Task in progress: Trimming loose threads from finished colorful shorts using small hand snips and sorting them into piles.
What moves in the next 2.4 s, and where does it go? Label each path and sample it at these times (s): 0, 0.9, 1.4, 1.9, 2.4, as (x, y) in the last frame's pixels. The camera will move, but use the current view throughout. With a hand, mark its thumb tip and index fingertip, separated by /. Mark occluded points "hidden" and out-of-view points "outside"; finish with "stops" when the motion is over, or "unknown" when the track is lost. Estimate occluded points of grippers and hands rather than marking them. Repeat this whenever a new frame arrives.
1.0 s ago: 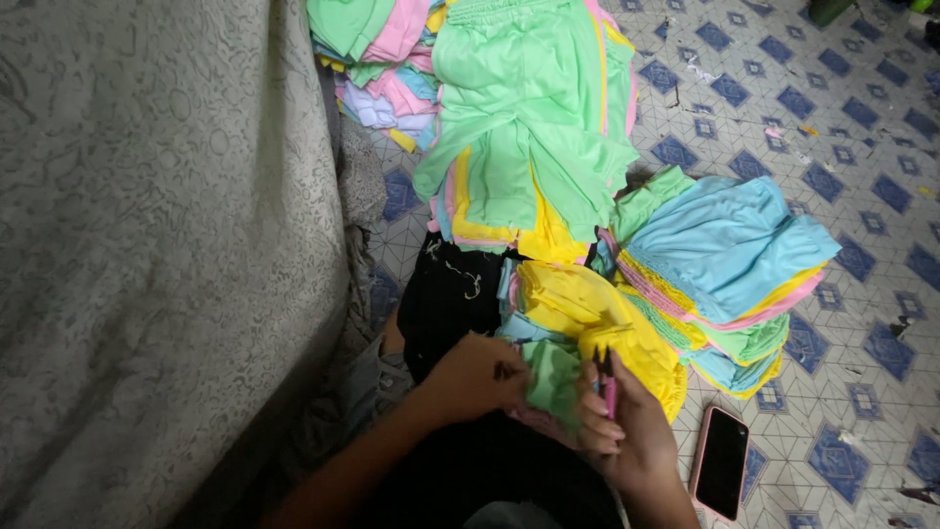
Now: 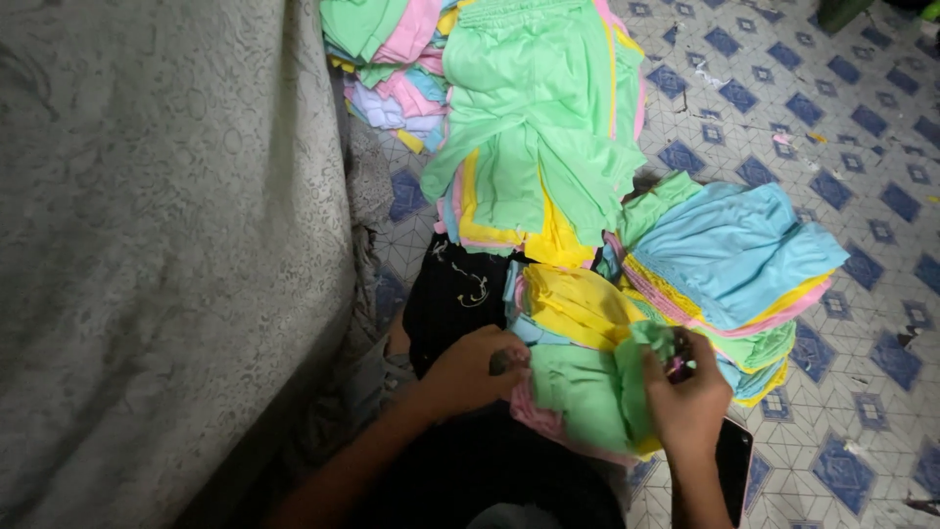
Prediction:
pink-handled thread snips: (677, 366) (617, 424) (682, 400) (696, 396) (707, 395)
light green shorts: (599, 388) (600, 365) (623, 358) (621, 366) (613, 376)
left hand: (524, 370)/(526, 361) (559, 413)/(560, 399) (621, 411)/(627, 400) (603, 410)/(601, 406) (605, 450)/(573, 433)
right hand: (645, 351)/(663, 337) (591, 416)/(599, 424) (636, 399)/(637, 405) (650, 389)/(653, 396) (670, 386)/(672, 387)

